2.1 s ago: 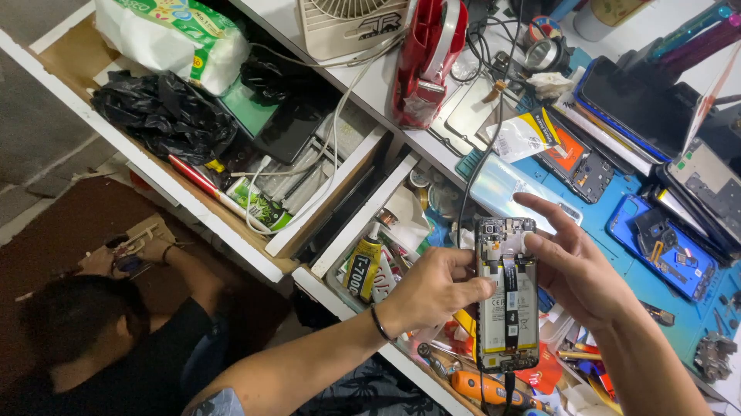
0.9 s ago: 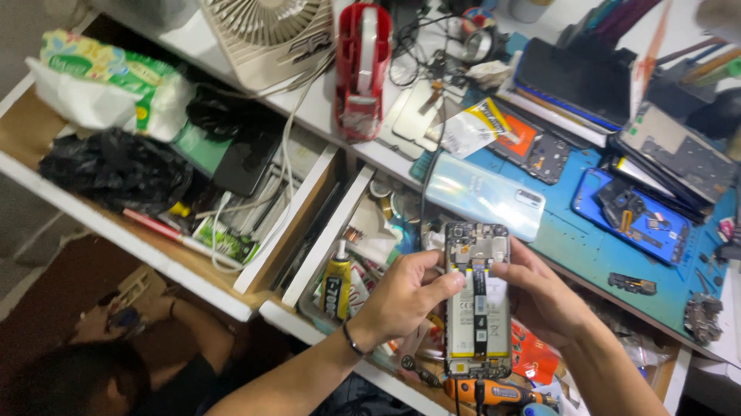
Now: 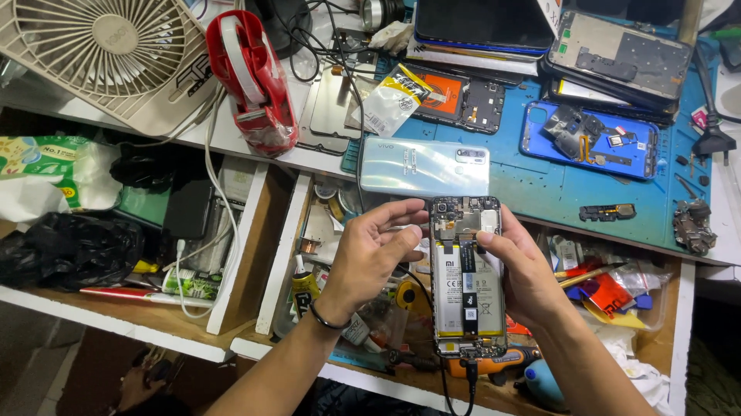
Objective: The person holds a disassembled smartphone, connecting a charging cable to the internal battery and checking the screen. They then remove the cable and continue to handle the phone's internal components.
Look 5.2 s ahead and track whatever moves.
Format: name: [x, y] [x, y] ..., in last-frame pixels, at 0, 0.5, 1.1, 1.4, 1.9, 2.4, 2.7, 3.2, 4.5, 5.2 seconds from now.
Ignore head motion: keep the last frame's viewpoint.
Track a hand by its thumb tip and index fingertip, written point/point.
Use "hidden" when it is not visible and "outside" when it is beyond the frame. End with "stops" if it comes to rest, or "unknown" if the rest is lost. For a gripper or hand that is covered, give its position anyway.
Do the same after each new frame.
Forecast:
disassembled smartphone with exposed battery: [468, 277] [457, 280] [452, 283] [452, 287] [453, 289] [451, 288] [450, 287] [455, 281] [434, 272] [439, 274]
left hand: [422, 230]/[422, 206] [415, 226]/[418, 210] [406, 227]/[413, 218] [404, 228]/[412, 218] [407, 234]/[412, 223] [410, 244]/[418, 214] [410, 244]/[415, 213] [419, 243]/[422, 208] [400, 228]/[405, 193] [407, 233]/[410, 194]
right hand: [481, 236]/[465, 197] [457, 241]/[448, 199] [445, 234]/[433, 207] [442, 236]/[431, 211] [434, 240]/[426, 219] [431, 238]/[422, 217] [431, 239]/[423, 219] [442, 228]/[431, 204] [455, 240]/[459, 175] [463, 240]/[453, 193]

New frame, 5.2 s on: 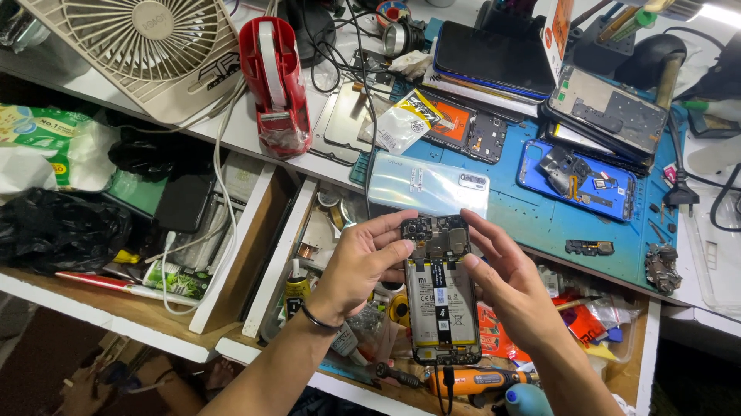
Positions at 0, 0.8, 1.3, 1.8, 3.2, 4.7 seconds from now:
disassembled smartphone with exposed battery: [440, 289] [441, 288] [441, 290] [442, 294] [440, 297] [462, 294]
left hand: [412, 247]/[417, 210] [413, 248]/[418, 217] [415, 246]/[422, 216] [417, 251]/[424, 218] [424, 257]/[425, 219] [439, 290]/[442, 294]
right hand: [469, 258]/[460, 213] [473, 245]/[464, 217] [463, 246]/[461, 213] [458, 244]/[447, 222] [451, 246]/[443, 229] [458, 235]/[447, 227]

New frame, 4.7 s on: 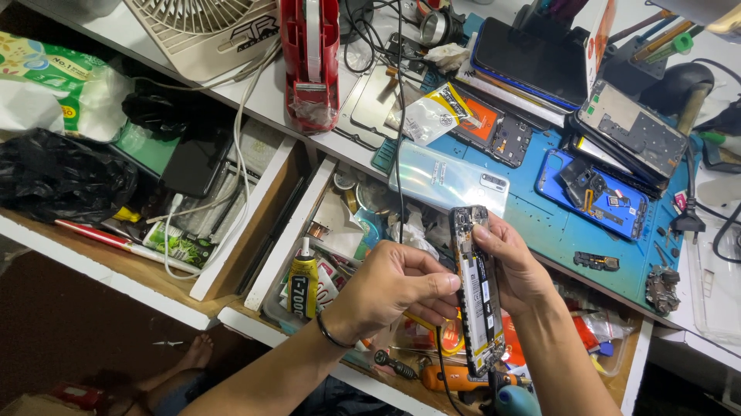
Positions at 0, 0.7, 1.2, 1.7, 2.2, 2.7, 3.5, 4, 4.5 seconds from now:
left hand: [460, 284]/[460, 288] [448, 283]/[445, 289] [444, 282]/[444, 288] [442, 280]/[443, 286] stops
right hand: [477, 233]/[465, 224] [461, 232]/[453, 227] [461, 229]/[445, 216] stops

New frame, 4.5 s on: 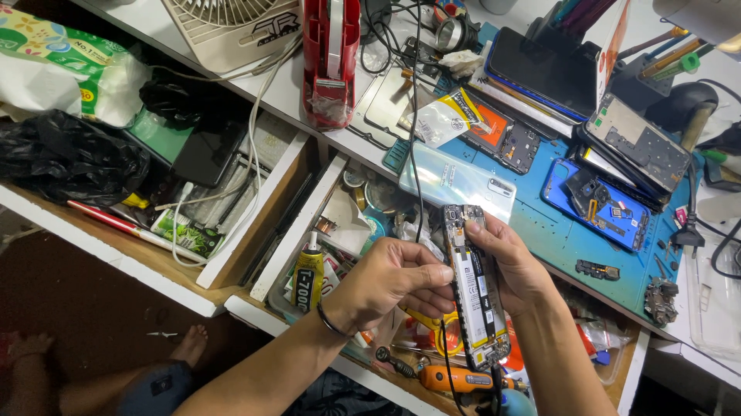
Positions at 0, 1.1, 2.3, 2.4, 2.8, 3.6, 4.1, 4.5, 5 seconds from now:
disassembled smartphone with exposed battery: [476, 287] [471, 283] [514, 273] [507, 268] [455, 242] [459, 254] [458, 257] [453, 261] [457, 241]
left hand: [453, 275]/[451, 282] [447, 272]/[446, 280] [433, 273]/[441, 287] [434, 275]/[447, 283] [410, 286]/[457, 278] [415, 267]/[431, 258] [431, 275]/[462, 246] [450, 294]/[476, 236] [477, 288]/[470, 214]
right hand: [467, 227]/[452, 218] [462, 221]/[448, 220] [500, 202]/[485, 199] [498, 197]/[479, 197] [477, 196]/[475, 202] [469, 201]/[469, 197] [461, 196]/[452, 207] [435, 192]/[427, 212] [448, 180]/[417, 172]

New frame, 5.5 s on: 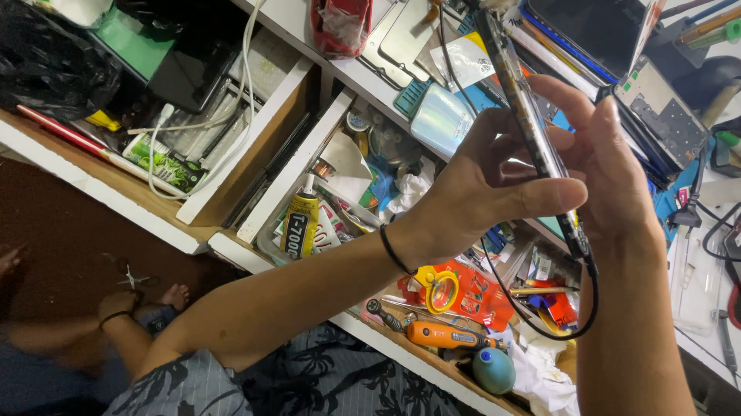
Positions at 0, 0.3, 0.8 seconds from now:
disassembled smartphone with exposed battery: [533, 129] [576, 111] hidden
left hand: [569, 194]/[547, 131] [610, 148]/[576, 104] [681, 67]/[686, 61]
right hand: [605, 104]/[531, 83] [700, 120]/[648, 94] [694, 173]/[681, 153]

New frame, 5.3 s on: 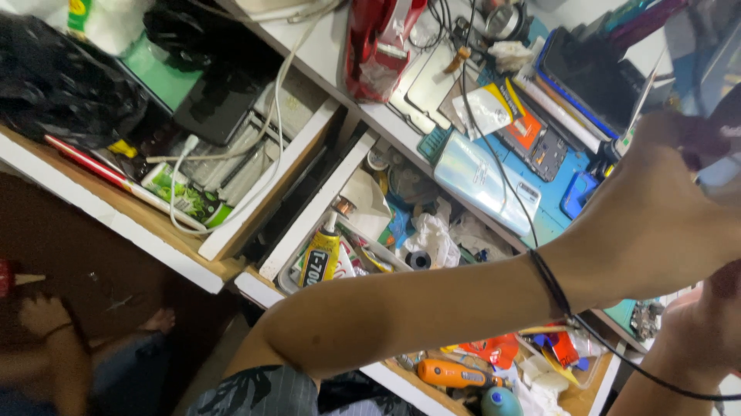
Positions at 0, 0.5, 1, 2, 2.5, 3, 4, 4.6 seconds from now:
disassembled smartphone with exposed battery: [712, 127] outside outside outside [736, 89] [726, 92] outside [724, 92]
left hand: outside/[736, 171] outside/[736, 136] outside/[735, 140] outside/[734, 137] outside/[737, 140] outside/[740, 137] outside/[739, 130] outside/[735, 134]

